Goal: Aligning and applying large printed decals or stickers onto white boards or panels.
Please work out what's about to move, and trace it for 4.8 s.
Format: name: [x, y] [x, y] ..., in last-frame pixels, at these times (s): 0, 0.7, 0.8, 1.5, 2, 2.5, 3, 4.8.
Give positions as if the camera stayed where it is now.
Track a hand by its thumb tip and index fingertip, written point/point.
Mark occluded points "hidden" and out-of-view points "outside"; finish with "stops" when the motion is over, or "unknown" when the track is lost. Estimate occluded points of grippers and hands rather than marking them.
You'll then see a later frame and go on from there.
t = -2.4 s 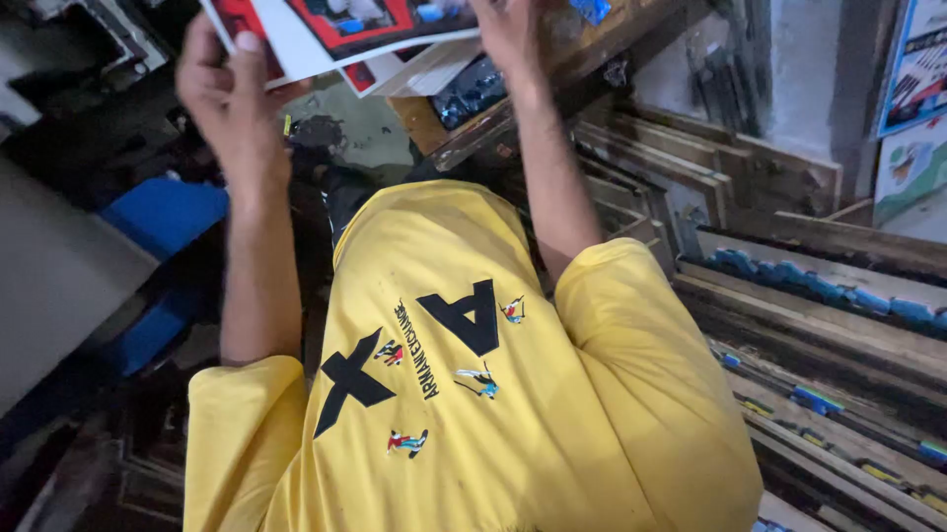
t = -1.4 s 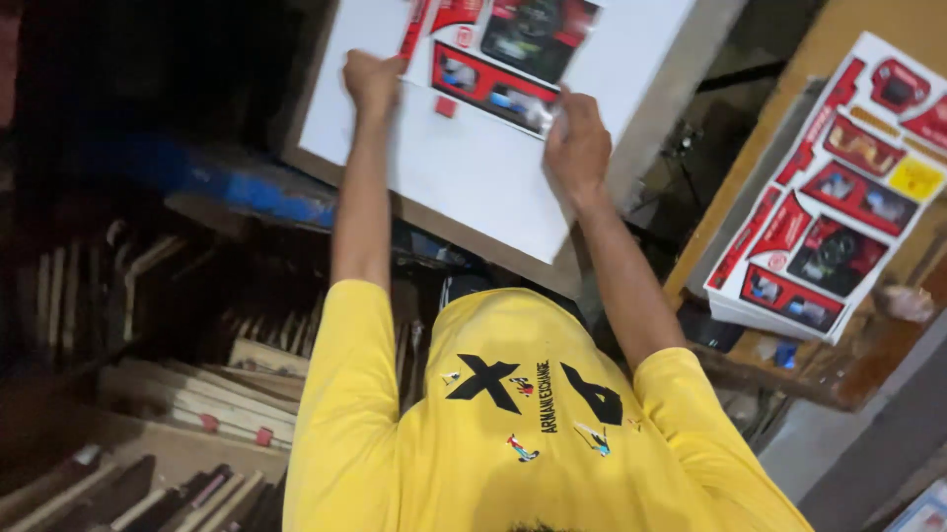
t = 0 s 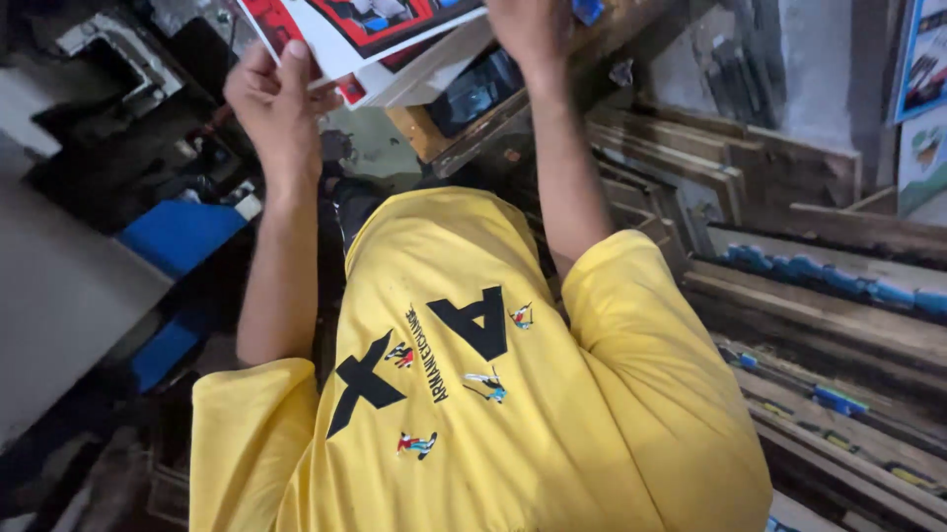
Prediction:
red printed decal sheet: [370, 21] [20, 36] [8, 41] hidden hidden hidden hidden hidden
red printed decal sheet: hidden outside outside outside outside [486, 10] [298, 9] hidden
left hand: [299, 41]/[312, 42] [36, 137]/[59, 141] [7, 121]/[20, 132] [176, 258]/[176, 251] [461, 118]/[467, 111] [458, 58]/[462, 49] [226, 148]/[249, 146] [416, 6]/outside

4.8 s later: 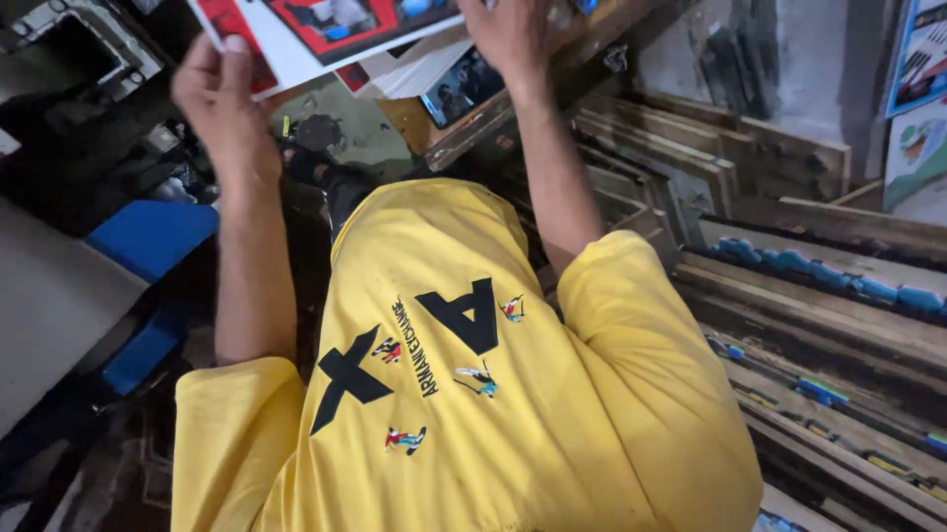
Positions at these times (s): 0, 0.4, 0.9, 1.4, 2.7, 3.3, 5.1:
red printed decal sheet: [333, 24] [71, 31] outside outside hidden hidden hidden
left hand: [236, 40]/[251, 31] [35, 132]/[78, 140] [7, 72]/[17, 86] outside/[84, 158] [370, 12]/[381, 32] [33, 54]/[50, 66] outside
right hand: outside outside [171, 12]/outside [230, 35]/[188, 7] outside outside outside

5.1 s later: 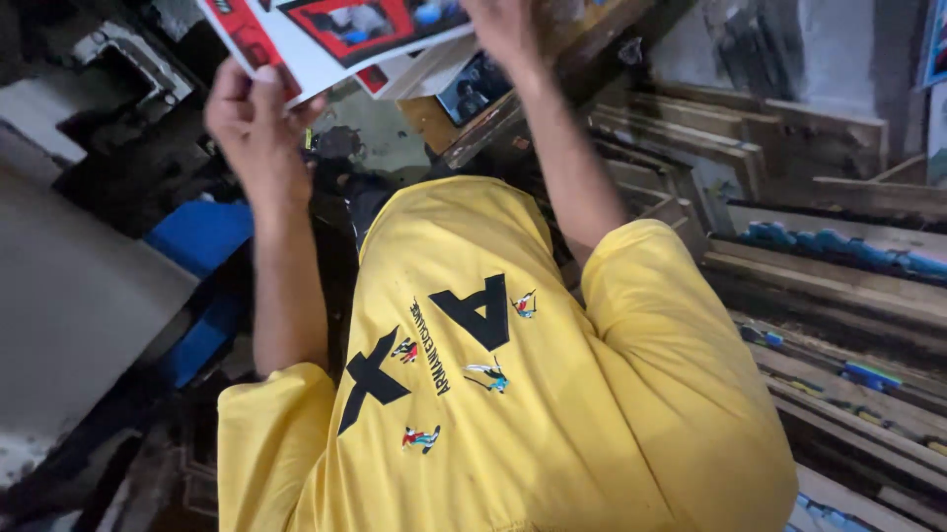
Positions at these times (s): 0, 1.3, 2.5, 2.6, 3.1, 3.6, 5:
red printed decal sheet: [348, 30] outside hidden hidden hidden hidden hidden
red printed decal sheet: hidden outside [317, 10] [283, 9] [12, 80] outside hidden
left hand: [262, 68]/[274, 61] [7, 251]/outside [247, 48]/[269, 34] [199, 58]/[211, 29] [86, 148]/[108, 154] [17, 212]/[21, 220] outside
right hand: outside/[444, 10] [251, 57]/[221, 33] outside outside [155, 51]/[130, 12] [130, 99]/[82, 90] unknown

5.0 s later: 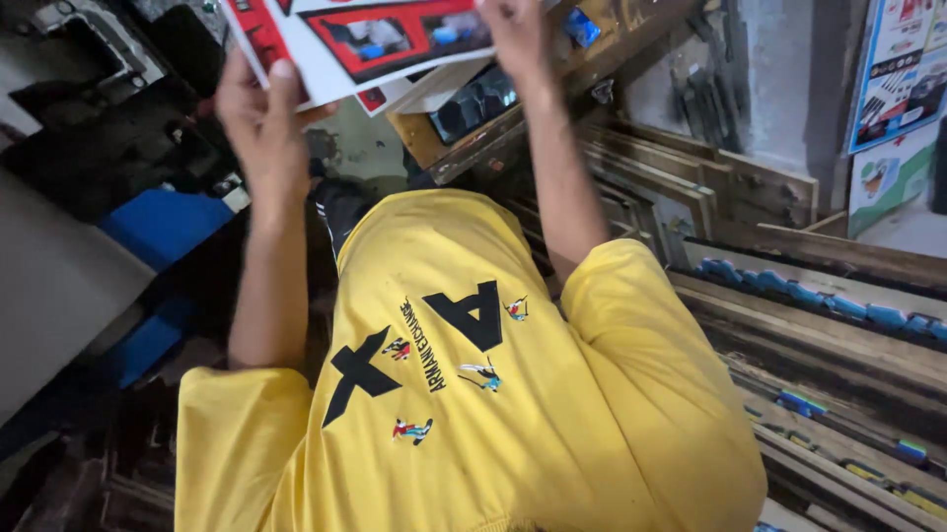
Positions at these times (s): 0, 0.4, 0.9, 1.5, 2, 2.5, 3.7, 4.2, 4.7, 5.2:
red printed decal sheet: [363, 33] [137, 6] outside hidden hidden hidden hidden hidden hidden hidden
red printed decal sheet: hidden outside outside outside [498, 58] [433, 53] outside hidden hidden hidden
left hand: [282, 61]/[282, 31] [68, 123]/[104, 131] [35, 119]/[49, 137] [337, 147]/[342, 151] [425, 90]/[419, 100] [337, 45]/[351, 65] [79, 160]/[76, 164] [461, 105]/[465, 111] [444, 21]/[454, 23] [257, 56]/[290, 54]

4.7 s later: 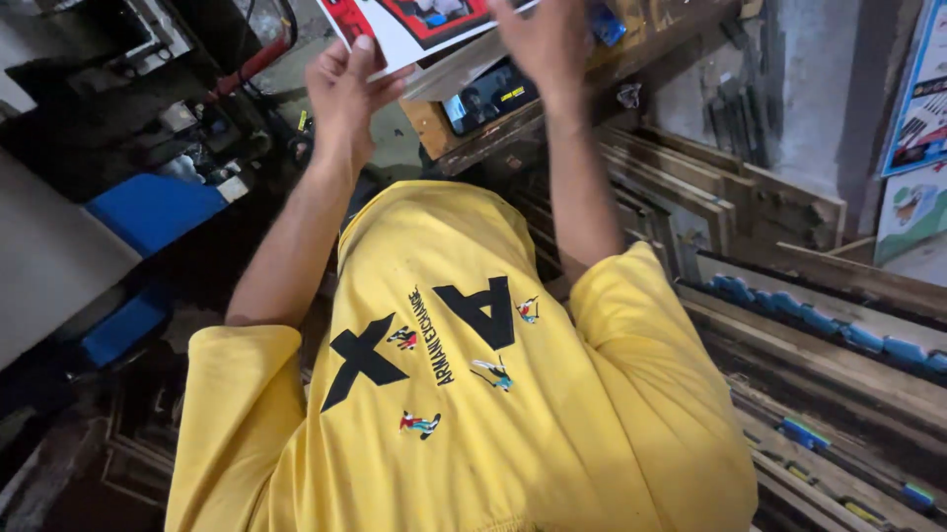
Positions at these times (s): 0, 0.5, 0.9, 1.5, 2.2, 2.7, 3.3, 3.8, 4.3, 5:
red printed decal sheet: [414, 21] [212, 22] outside outside hidden hidden hidden hidden hidden hidden
left hand: [362, 36]/[378, 37] [93, 74]/[145, 71] [65, 5]/[82, 22] [6, 122]/[14, 124] [387, 106]/[381, 111] outside outside outside [398, 60]/[400, 55] outside

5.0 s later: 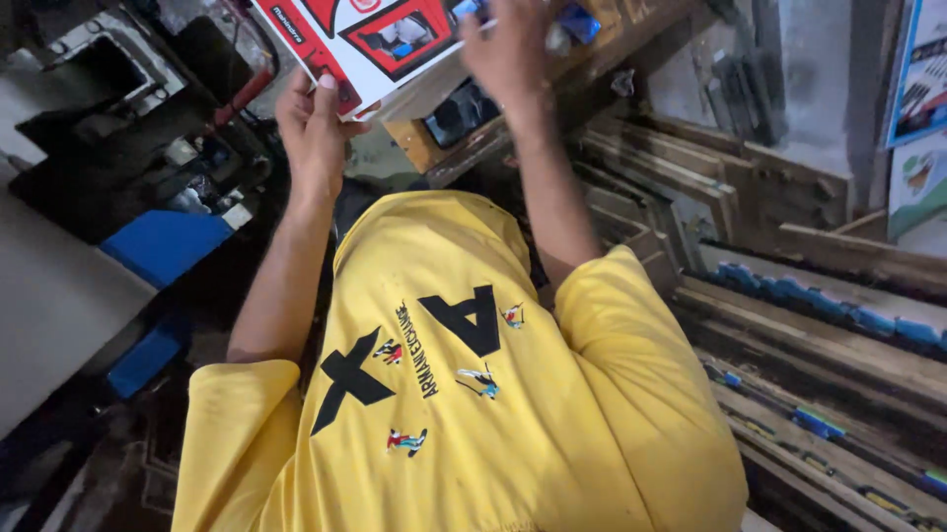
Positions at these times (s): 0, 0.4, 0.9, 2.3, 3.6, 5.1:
red printed decal sheet: [377, 33] [224, 28] outside hidden hidden hidden
red printed decal sheet: hidden outside outside [418, 57] [178, 88] hidden
red printed decal sheet: hidden hidden hidden hidden outside [446, 60]
left hand: [323, 71]/[330, 53] [159, 112]/[164, 92] [13, 152]/[25, 158] [374, 135]/[396, 146] [143, 177]/[156, 193] [389, 90]/[398, 79]

